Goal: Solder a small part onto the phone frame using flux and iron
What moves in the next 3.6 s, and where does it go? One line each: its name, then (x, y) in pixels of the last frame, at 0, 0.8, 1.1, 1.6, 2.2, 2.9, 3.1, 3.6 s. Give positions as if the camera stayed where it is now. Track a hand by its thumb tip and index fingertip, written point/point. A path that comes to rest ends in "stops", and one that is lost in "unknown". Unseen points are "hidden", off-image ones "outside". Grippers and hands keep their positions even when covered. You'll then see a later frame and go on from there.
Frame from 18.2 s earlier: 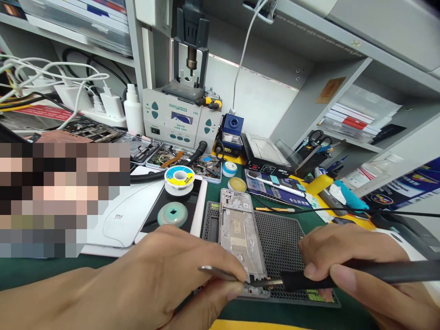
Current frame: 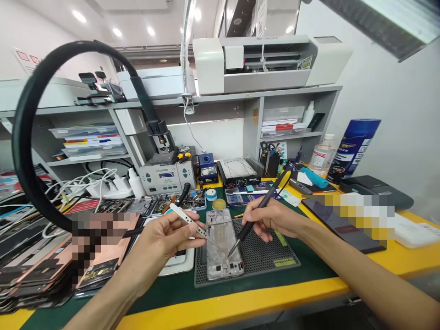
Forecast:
black soldering iron: (262, 205) (262, 209) (265, 215) (260, 216) (256, 210) stops
metal tweezers: (197, 228) (211, 229) (206, 224) (204, 225) (209, 233) stops
left hand: (202, 223)/(200, 219) (215, 226)/(213, 233) (209, 224)/(210, 220) (208, 224)/(209, 225) (213, 233)/(216, 235) (211, 230)/(213, 235) (215, 234)/(214, 237) (212, 237)/(215, 235)
right hand: (241, 214)/(246, 224) (245, 225)/(248, 232) (245, 234)/(249, 238) (244, 226)/(247, 235) (244, 222)/(247, 229) (242, 224)/(245, 231) stops

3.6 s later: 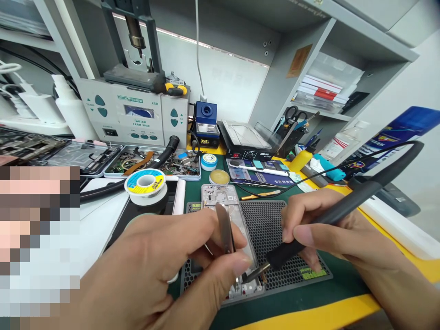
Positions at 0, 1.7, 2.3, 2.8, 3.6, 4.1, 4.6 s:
black soldering iron: (333, 214) (331, 221) (337, 218) (339, 215) (341, 206) (333, 202) (331, 194)
metal tweezers: (228, 239) hidden (226, 237) (228, 240) (220, 226) (223, 225) (159, 164)
right hand: (292, 234)/(288, 241) (292, 243)/(286, 249) (294, 239)/(288, 245) (298, 228)/(294, 240) (310, 216)/(305, 225) (309, 208)/(306, 218) (309, 192)/(307, 204)

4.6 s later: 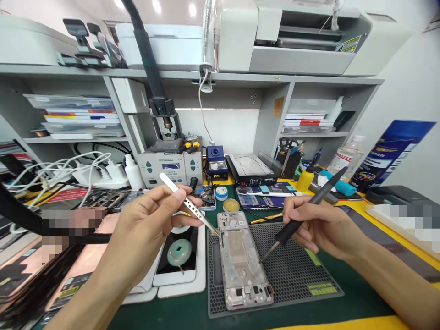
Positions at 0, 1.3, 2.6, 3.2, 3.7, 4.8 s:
black soldering iron: (304, 213) (335, 204) (293, 200) (303, 203) (301, 205) (292, 233)
metal tweezers: (190, 206) (93, 296) (255, 194) (260, 193) (262, 190) hidden
green round spool of solder wick: (179, 251) (179, 251) (181, 256) (180, 267) (184, 256) (231, 201)
left hand: (188, 190)/(193, 193) (70, 280)/(102, 281) (181, 273)/(189, 246) (180, 286)/(180, 262) (185, 280)/(188, 259) (244, 208)/(233, 198)
right hand: (289, 213)/(290, 222) (271, 194)/(246, 201) (253, 188)/(248, 197) (255, 185)/(250, 194) (256, 189)/(248, 191) (253, 215)/(247, 210)

